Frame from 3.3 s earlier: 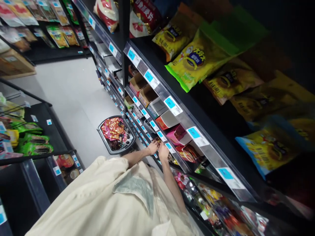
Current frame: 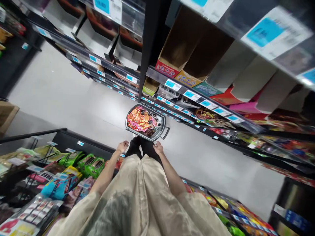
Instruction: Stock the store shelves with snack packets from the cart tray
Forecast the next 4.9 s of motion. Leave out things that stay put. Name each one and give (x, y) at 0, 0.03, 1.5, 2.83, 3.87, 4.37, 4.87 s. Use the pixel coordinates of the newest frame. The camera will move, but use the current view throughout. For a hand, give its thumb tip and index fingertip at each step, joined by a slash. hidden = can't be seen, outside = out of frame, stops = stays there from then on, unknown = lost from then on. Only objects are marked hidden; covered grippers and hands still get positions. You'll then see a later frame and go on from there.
black snack packet with tan picture: hidden hidden hidden (154, 142) (194, 172) (192, 170) (195, 172)
black snack packet with tan picture: hidden hidden hidden (173, 154) (201, 178) (198, 175) (201, 176)

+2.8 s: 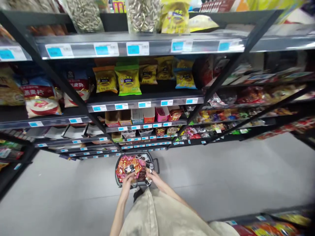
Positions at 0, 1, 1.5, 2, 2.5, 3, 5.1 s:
black snack packet with tan picture: (130, 170) (167, 175) (167, 175) (169, 174) (169, 179) (176, 183) (155, 186)
black snack packet with tan picture: (149, 172) (175, 176) (174, 176) (176, 175) (181, 171) (178, 172) hidden
left hand: (134, 175)/(137, 173) (174, 177)/(174, 179) (172, 177)/(172, 177) (174, 177)/(173, 176) (172, 179)/(161, 169) (180, 184)/(174, 177) (163, 190)/(157, 184)
right hand: (146, 172)/(144, 171) (180, 179)/(177, 177) (178, 182)/(174, 176) (181, 180)/(176, 174) (185, 175)/(183, 172) (181, 181)/(180, 177) unknown

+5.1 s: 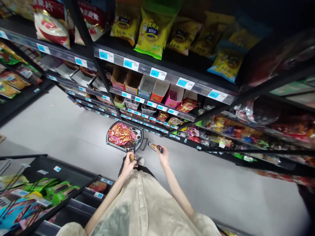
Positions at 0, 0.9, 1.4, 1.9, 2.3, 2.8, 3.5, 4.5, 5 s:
black snack packet with tan picture: (131, 155) (111, 138) (112, 131) (118, 134) (120, 125) (115, 134) (119, 133) (119, 133) (121, 134)
left hand: (136, 162)/(133, 155) (116, 140)/(114, 138) (116, 135)/(114, 132) (125, 133)/(117, 132) (127, 127)/(120, 121) (117, 135)/(115, 127) (121, 136)/(122, 131) (121, 137)/(122, 134) (123, 139)/(122, 131)

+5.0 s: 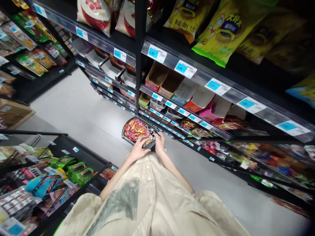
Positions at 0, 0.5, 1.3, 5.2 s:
right hand: (155, 132)/(154, 135) (151, 133)/(154, 131) (150, 133)/(151, 131) (162, 156)/(161, 154)

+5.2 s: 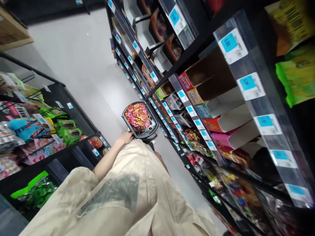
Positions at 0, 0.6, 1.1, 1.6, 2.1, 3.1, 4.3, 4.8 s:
bunch of red snack packets: hidden hidden (140, 120) (140, 120) (140, 120) (142, 121) (143, 130) (153, 144)
left hand: (133, 137)/(133, 135) (130, 132)/(128, 131) (128, 137)/(126, 137) (134, 127)/(134, 127) (138, 131)/(138, 131) (141, 122)/(138, 123) (144, 126)/(142, 125) (160, 139)/(158, 135)
right hand: (156, 152)/(155, 150) (158, 157)/(158, 156) (156, 154)/(155, 154) (154, 154)/(153, 155) (150, 140)/(149, 139) (143, 119)/(145, 115) (147, 125)/(149, 126) unknown

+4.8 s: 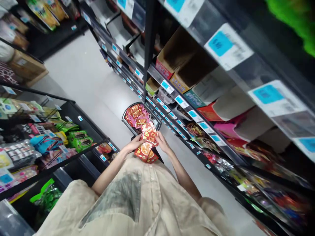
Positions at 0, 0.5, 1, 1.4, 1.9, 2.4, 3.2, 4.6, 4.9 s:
bunch of red snack packets: (147, 146) (157, 152) (163, 154) (166, 156) (165, 155) (167, 156) (162, 153) stops
left hand: (148, 140)/(149, 136) (161, 152)/(160, 147) (159, 158)/(159, 155) (162, 160)/(159, 156) (168, 151)/(167, 150) (171, 164)/(168, 150) (167, 157)/(164, 150) (166, 156)/(166, 145) (163, 158)/(164, 148)

